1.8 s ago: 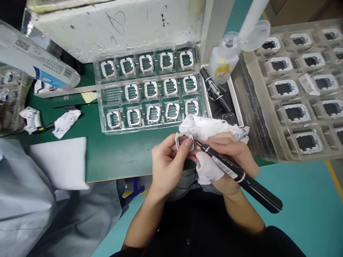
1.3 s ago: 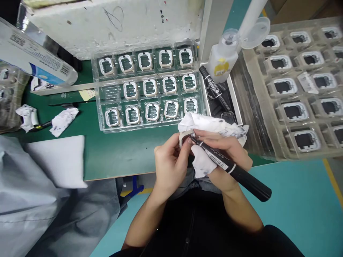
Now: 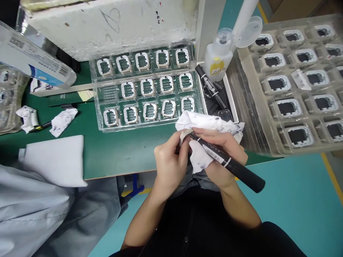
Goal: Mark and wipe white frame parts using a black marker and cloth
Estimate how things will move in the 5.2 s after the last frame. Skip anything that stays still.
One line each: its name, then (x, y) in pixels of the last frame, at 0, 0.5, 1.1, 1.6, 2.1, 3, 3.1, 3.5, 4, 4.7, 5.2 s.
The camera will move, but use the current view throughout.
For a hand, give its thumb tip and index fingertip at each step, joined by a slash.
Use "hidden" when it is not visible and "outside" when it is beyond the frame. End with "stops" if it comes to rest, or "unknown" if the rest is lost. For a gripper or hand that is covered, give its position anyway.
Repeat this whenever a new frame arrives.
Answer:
black marker pen: (226, 161) (224, 164) (227, 162) (225, 164) (225, 166) (237, 166) (236, 165) (237, 166) (235, 165) (235, 165) (241, 166)
ink-stained white cloth: (207, 133) (208, 133) (207, 135) (207, 134) (207, 135) (205, 140) (205, 141) (209, 142) stops
white square frame part: (186, 136) (187, 136) (188, 137) (188, 136) (187, 136) (181, 139) (181, 139) (178, 139) (176, 138) (182, 139) (102, 95)
left hand: (188, 137)/(193, 137) (186, 139)/(190, 143) (189, 139)/(187, 151) (188, 138)/(188, 149) (189, 138)/(190, 147) (189, 136)/(190, 140) (189, 136)/(191, 140) (186, 139)/(189, 140) (184, 133)/(185, 136) (189, 137)/(190, 135) (107, 93)/(97, 86)
right hand: (191, 148)/(199, 140) (192, 147)/(197, 141) (193, 146)/(199, 142) (189, 148)/(197, 143) (191, 148)/(198, 143) (214, 155)/(213, 136) (216, 158)/(211, 136) (217, 156)/(209, 139) (209, 151)/(206, 138) (210, 149)/(208, 136) (219, 142)/(219, 133)

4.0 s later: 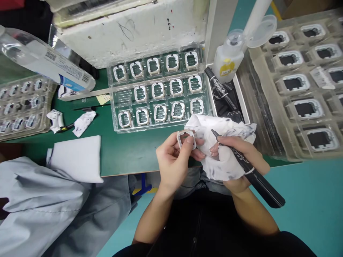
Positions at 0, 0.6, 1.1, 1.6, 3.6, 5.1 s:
black marker pen: (248, 168) (247, 168) (254, 170) (253, 167) hidden (239, 168)
white square frame part: (186, 140) (192, 141) (118, 99) (124, 94) (126, 99) (126, 99)
white square frame part: (140, 94) (140, 94) (140, 94) (140, 94) (195, 141) (198, 140)
left hand: (194, 135)/(194, 138) (199, 139)/(199, 137) (123, 97)/(114, 91) (121, 92)/(118, 98) (209, 141)/(202, 136) (201, 144)/(203, 136)
right hand: (219, 153)/(216, 140) (220, 152)/(219, 139) (230, 145)/(230, 135) (227, 145)/(229, 135) unknown

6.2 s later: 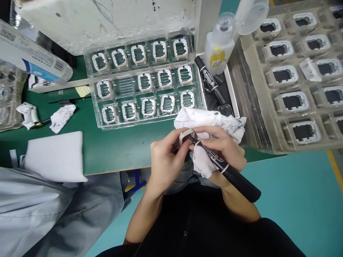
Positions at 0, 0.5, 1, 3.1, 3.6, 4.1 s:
black marker pen: (225, 166) (224, 166) (224, 166) hidden hidden (229, 173)

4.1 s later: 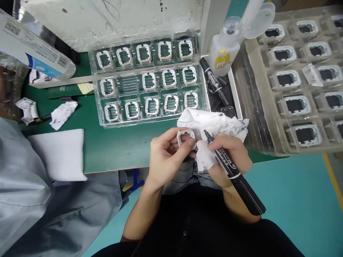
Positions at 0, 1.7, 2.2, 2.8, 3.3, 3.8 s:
left hand: (196, 139)/(195, 133) (194, 143)/(199, 134) (194, 144)/(199, 133) (197, 143)/(199, 136) (200, 146)/(197, 136) (196, 142)/(196, 134)

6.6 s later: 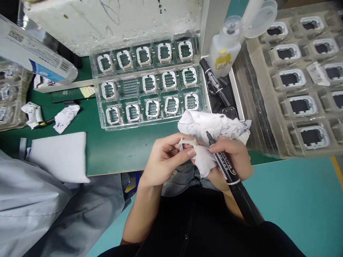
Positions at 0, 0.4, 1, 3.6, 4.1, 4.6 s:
white square frame part: (187, 146) (190, 141) (193, 141) (192, 140) (187, 142) (191, 141)
left hand: (200, 152)/(197, 147) (199, 140)/(200, 139) (196, 142)/(200, 138) (198, 140)/(201, 142) (197, 140)/(198, 141) (200, 141)/(201, 140)
right hand: (198, 150)/(207, 150) (202, 162)/(202, 151) (208, 173)/(202, 169) unknown

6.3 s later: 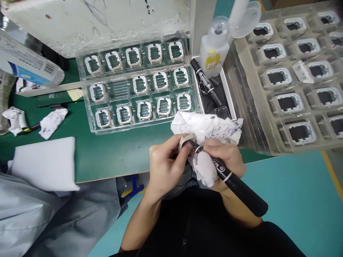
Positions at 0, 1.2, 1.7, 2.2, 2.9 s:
black marker pen: (227, 176) (239, 180) (241, 180) (239, 177) (236, 172)
white square frame part: (186, 142) (181, 143) (181, 141) (178, 138) (121, 86)
left hand: (191, 142)/(195, 142) (192, 141)/(191, 139) (190, 142)/(191, 140) (186, 139)/(189, 138) (120, 86)/(115, 90)
right hand: (202, 158)/(199, 148) (202, 149)/(197, 150) (209, 155)/(199, 152) unknown

